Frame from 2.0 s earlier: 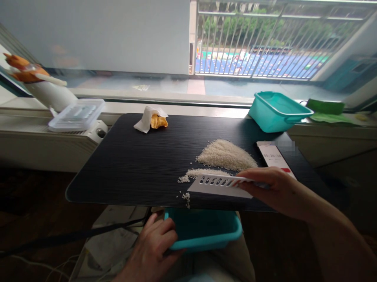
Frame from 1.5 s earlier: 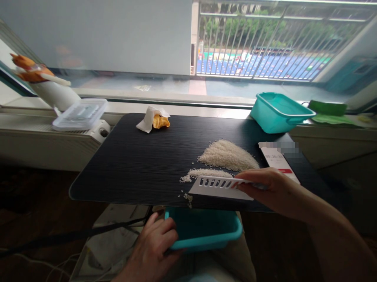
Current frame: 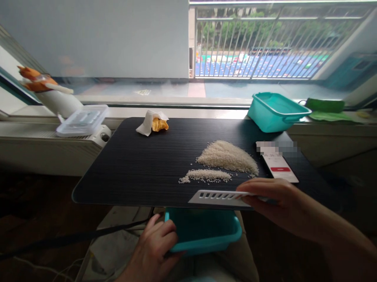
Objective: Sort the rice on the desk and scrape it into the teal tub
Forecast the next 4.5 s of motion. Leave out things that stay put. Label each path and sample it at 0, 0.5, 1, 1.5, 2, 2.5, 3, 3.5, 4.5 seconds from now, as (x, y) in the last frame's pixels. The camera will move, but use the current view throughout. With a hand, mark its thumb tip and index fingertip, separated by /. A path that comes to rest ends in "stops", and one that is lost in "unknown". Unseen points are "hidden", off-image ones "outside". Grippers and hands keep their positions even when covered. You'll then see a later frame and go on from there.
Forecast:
white slotted plastic scraper: (223, 198) (285, 179) (229, 163) (219, 167) (215, 174) (192, 169) (194, 185) (222, 178) (279, 205)
teal plastic tub: (203, 230) (236, 235) (224, 234) (223, 234) (223, 236) (218, 235) (219, 235) (225, 236) (242, 238)
small portion of white rice: (206, 175) (206, 175) (206, 175) (205, 176) (205, 185) (202, 186) (198, 189) (204, 188) (202, 188)
left hand: (178, 243)/(174, 251) (206, 247)/(203, 250) (196, 246)/(193, 248) (197, 246)/(191, 248) (197, 248)/(190, 251) (194, 250)/(186, 249) (192, 254)/(186, 253) (197, 251)/(193, 251) (210, 250)/(208, 254)
right hand: (243, 198)/(235, 200) (308, 187)/(294, 184) (239, 163)/(233, 165) (231, 169)/(224, 172) (228, 175)/(222, 179) (202, 169)/(198, 174) (208, 182)/(200, 186) (240, 178)/(231, 180) (311, 215)/(294, 211)

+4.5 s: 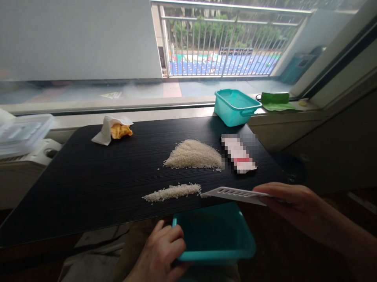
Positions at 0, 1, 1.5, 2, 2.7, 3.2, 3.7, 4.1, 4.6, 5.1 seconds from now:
white slotted plastic scraper: (239, 195) (229, 183) (235, 196) (231, 191) (228, 201) (222, 201) (227, 186) (222, 181) (228, 193) (222, 180)
teal plastic tub: (213, 234) (210, 234) (210, 236) (208, 235) stops
left hand: (183, 255)/(180, 261) (181, 255)/(177, 261) (181, 256)/(177, 262) (180, 254)/(175, 263) (179, 254)/(174, 262) stops
right hand: (261, 200)/(251, 198) (246, 187)/(237, 185) (255, 200)/(245, 199) (250, 194)/(242, 194) (247, 200)/(239, 200) (240, 200)/(234, 201) (243, 187)/(236, 187) (235, 182)/(229, 181) (246, 196)/(238, 195) (238, 182)/(232, 184)

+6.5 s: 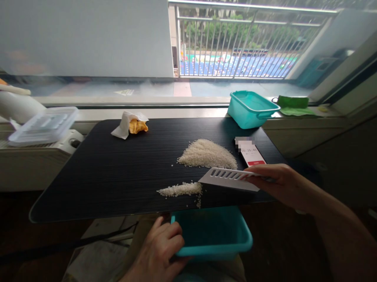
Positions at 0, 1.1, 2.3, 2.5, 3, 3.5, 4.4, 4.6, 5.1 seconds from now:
white slotted plastic scraper: (231, 178) (232, 182) (231, 199) (223, 192) (220, 198) (223, 175) (229, 193) (228, 193) (220, 179)
teal plastic tub: (211, 233) (211, 232) (209, 233) (208, 233) (207, 232) (207, 232) (206, 233) (206, 232) (203, 232)
left hand: (185, 249)/(179, 255) (186, 247)/(179, 255) (181, 248)/(177, 255) (180, 247)/(176, 255) (180, 248)/(174, 257) (181, 246)/(176, 254) (179, 247)/(175, 255) (178, 247)/(175, 255) (175, 246)/(172, 255)
right hand: (245, 180)/(238, 179) (248, 185)/(241, 185) (248, 198)/(240, 198) (242, 193)/(234, 193) (237, 193)/(230, 196) (239, 177)/(233, 178) (249, 197)/(241, 196) (244, 192)/(237, 192) (234, 180)/(228, 180)

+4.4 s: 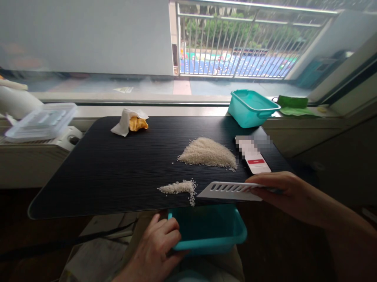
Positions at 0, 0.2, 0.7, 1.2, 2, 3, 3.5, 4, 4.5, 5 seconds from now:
white slotted plastic scraper: (230, 190) (229, 191) (221, 177) (226, 196) (220, 176) (212, 187) (207, 188) (212, 195) (215, 175) (219, 193)
teal plastic tub: (206, 230) (206, 229) (203, 228) (203, 229) (203, 228) (198, 228) stops
left hand: (180, 243)/(176, 251) (178, 243)/(175, 251) (175, 243)/(172, 251) (175, 243)/(173, 251) (175, 242)/(172, 250) (172, 242)/(168, 250) stops
right hand: (250, 194)/(241, 194) (245, 189)/(238, 190) (235, 177)/(229, 178) (243, 194)/(236, 197) (236, 177)/(230, 177) (229, 186)/(222, 188) (224, 186)/(218, 189) (227, 188)/(221, 192) (228, 176)/(223, 177) (236, 190)/(230, 192)

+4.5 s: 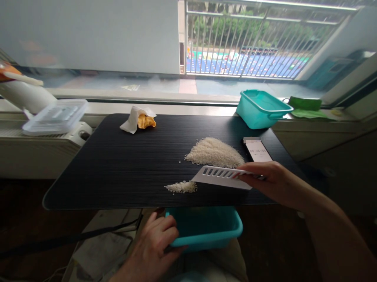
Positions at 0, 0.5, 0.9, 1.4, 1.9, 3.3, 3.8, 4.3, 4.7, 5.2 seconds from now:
white slotted plastic scraper: (223, 176) (228, 195) (223, 178) (219, 179) (224, 189) (211, 187) (209, 194) (210, 172) (213, 188) (213, 193)
teal plastic tub: (203, 228) (203, 228) (202, 227) (199, 227) (199, 227) (196, 226) (195, 227) stops
small portion of white rice: (183, 187) (181, 188) (181, 187) (180, 188) (179, 188) (176, 188) stops
left hand: (177, 240)/(174, 248) (176, 240)/(174, 247) (176, 239)/(173, 248) (174, 239)/(171, 247) (174, 239)/(171, 246) (170, 241)/(169, 246) (169, 240)/(168, 246) stops
right hand: (237, 177)/(231, 178) (246, 192)/(238, 194) (239, 178)/(233, 180) (234, 179)/(227, 180) (241, 190)/(233, 193) (229, 186)/(222, 187) (227, 190)/(221, 192) (223, 171)/(219, 173) (228, 186)/(222, 187) (228, 189)/(222, 190)

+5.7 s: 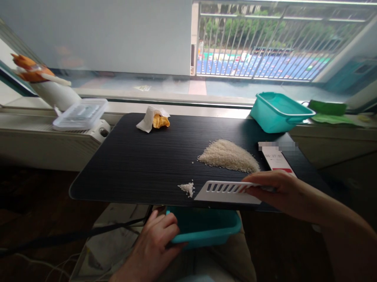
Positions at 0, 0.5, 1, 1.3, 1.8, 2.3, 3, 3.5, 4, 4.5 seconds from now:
white slotted plastic scraper: (228, 191) (220, 172) (223, 194) (220, 182) (219, 177) (220, 193) (220, 190) (216, 183) (215, 185) (208, 178)
teal plastic tub: (203, 227) (200, 227) (199, 227) (198, 227) (197, 226) stops
small portion of white rice: (187, 188) (187, 188) (184, 189) (184, 189) (184, 190) (183, 190) (183, 190) (183, 190) (181, 193) (181, 196)
left hand: (176, 239)/(176, 243) (175, 239)/(173, 244) (172, 240)/(171, 245) (172, 240)/(171, 245) (171, 240)/(170, 244) (171, 239)/(171, 244) (172, 240)/(171, 244) (171, 238)/(170, 244) (170, 237)/(169, 244) (168, 239)/(167, 245)
right hand: (245, 192)/(237, 193) (234, 172)/(229, 174) (238, 193)/(233, 195) (236, 182)/(229, 185) (232, 177)/(227, 178) (233, 189)/(227, 191) (236, 190)/(230, 192) (230, 182)/(225, 185) (230, 183)/(226, 186) (224, 178)/(219, 180)

